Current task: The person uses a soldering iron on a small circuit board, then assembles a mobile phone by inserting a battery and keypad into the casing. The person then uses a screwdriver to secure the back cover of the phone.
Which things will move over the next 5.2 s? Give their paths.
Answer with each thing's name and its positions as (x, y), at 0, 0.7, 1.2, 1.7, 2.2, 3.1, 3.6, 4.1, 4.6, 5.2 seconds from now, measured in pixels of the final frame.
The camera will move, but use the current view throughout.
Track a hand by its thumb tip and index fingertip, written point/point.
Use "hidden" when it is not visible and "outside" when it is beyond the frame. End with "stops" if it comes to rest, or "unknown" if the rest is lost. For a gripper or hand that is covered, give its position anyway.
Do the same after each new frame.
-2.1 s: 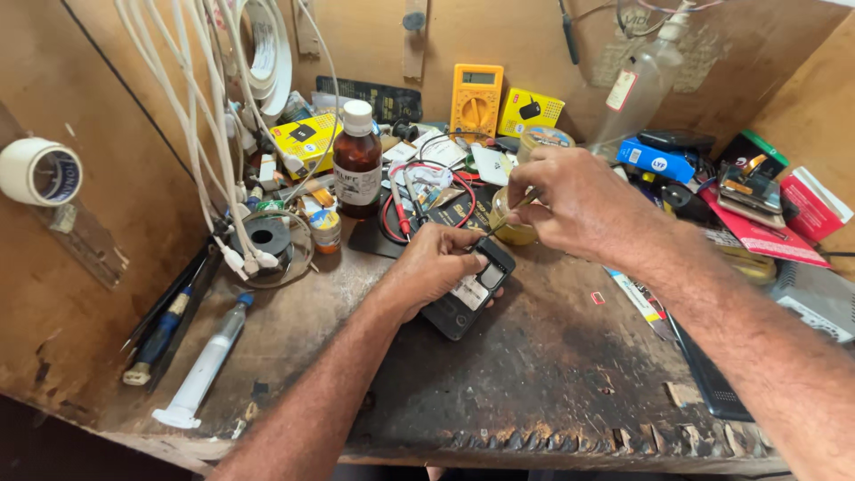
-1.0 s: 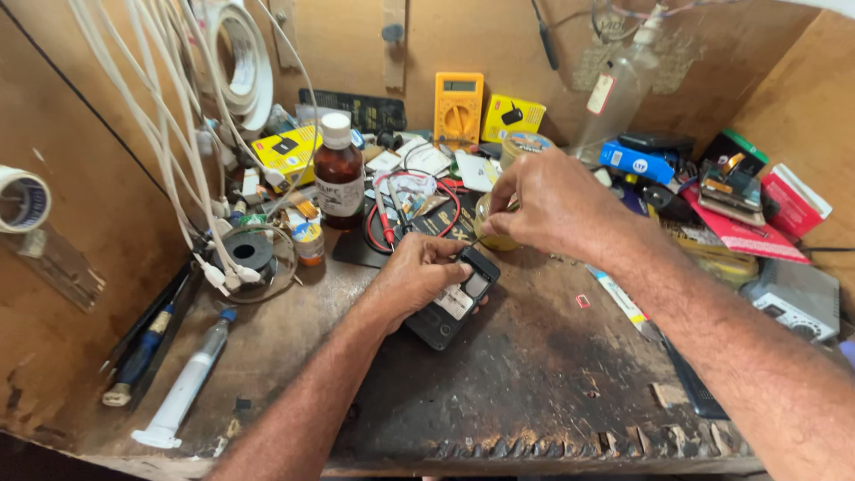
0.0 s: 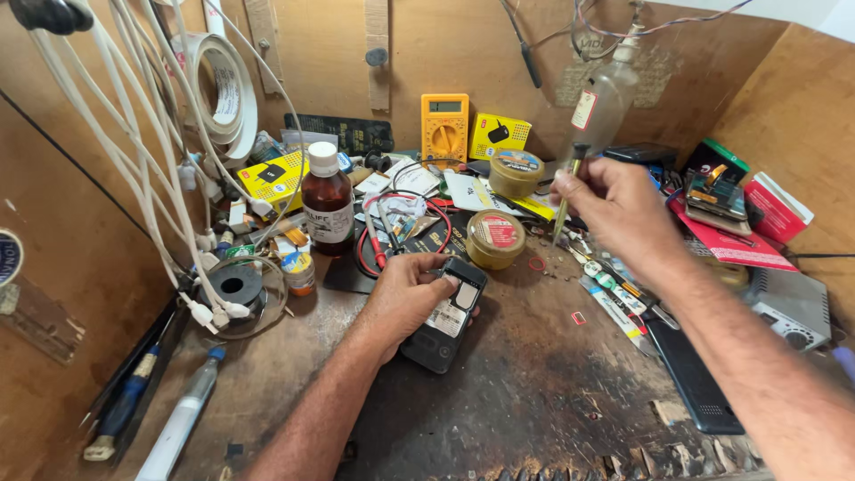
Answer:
black mobile phone: (445, 317) (447, 313) (446, 316) (448, 317) (455, 318) (491, 324) stops
small yellow-green screwdriver: (565, 196) (578, 171) (535, 205) (515, 216) (539, 234) (516, 230) (483, 246) (487, 247) (506, 212) (490, 224)
round yellow tub with red label: (496, 239) (523, 184) (500, 217) (471, 236) stops
right hand: (555, 181)/(556, 189) (519, 201)/(546, 176) (484, 237)/(513, 197) (473, 257)/(504, 193) (522, 252)/(531, 249) (492, 240)/(494, 238) (463, 262)/(468, 251) (466, 256)/(465, 258) (485, 223)/(483, 221) (479, 234)/(491, 177)

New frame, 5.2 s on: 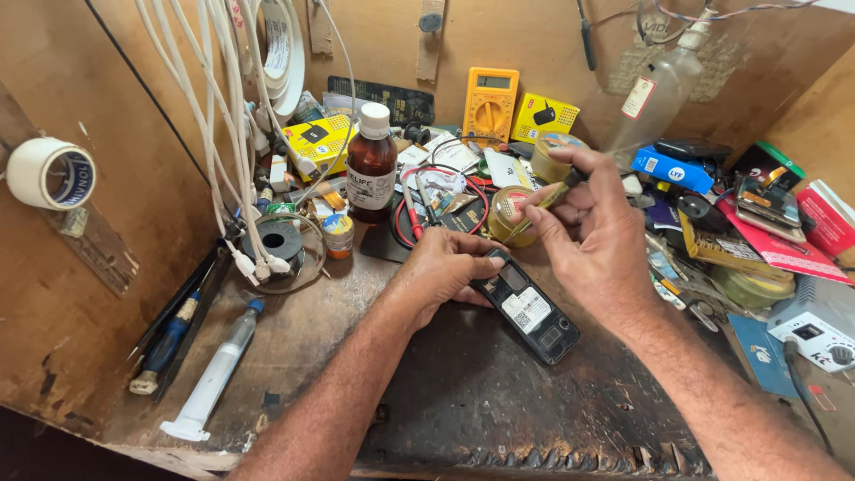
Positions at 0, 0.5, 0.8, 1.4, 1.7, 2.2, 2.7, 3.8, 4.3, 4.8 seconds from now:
small yellow-green screwdriver: (545, 202) (539, 206) (534, 208) (521, 211) (516, 211) (519, 212) (526, 215) (528, 218) (525, 217) (521, 218)
right hand: (531, 212)/(553, 153) (527, 216)/(543, 162) (521, 213)/(544, 169) (499, 205)/(532, 187) (509, 219)/(521, 196) (509, 217)/(534, 195) (508, 216)/(537, 199) (519, 230)/(531, 216) (520, 224)/(530, 213) (511, 220)/(528, 212)

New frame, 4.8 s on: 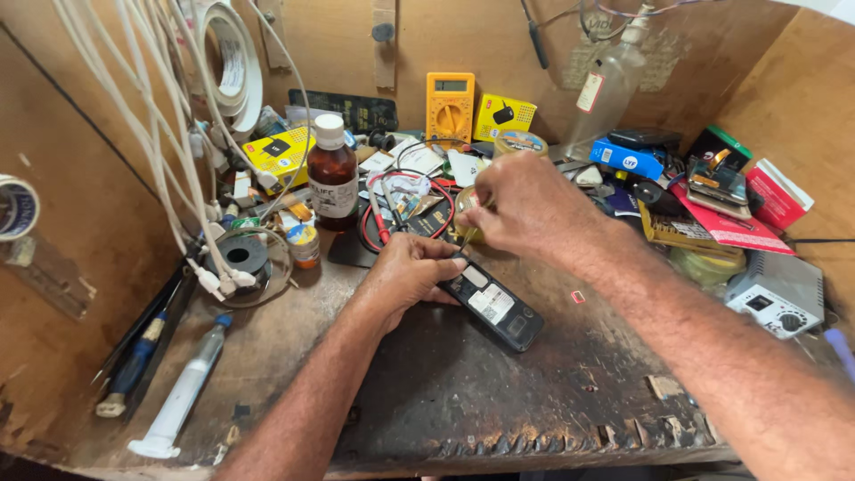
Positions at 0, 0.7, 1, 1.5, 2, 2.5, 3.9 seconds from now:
black mobile phone: (490, 302) (489, 301) (488, 300) (488, 288) (465, 256) (476, 264) (471, 263)
small yellow-green screwdriver: (480, 216) (478, 215) (476, 212) (513, 198) (565, 255) (542, 268) (536, 263)
left hand: (462, 263)/(467, 260) (464, 263)/(470, 259) (462, 261)/(467, 257) (456, 253)/(459, 248) (448, 256)/(445, 235) (461, 279)/(458, 247) (486, 287)/(471, 230)
right hand: (470, 219)/(486, 210) (473, 223)/(477, 214) (465, 224)/(478, 210) (488, 198)/(509, 195) (554, 255)/(556, 244) (542, 275)/(552, 268) (546, 267)/(556, 257)

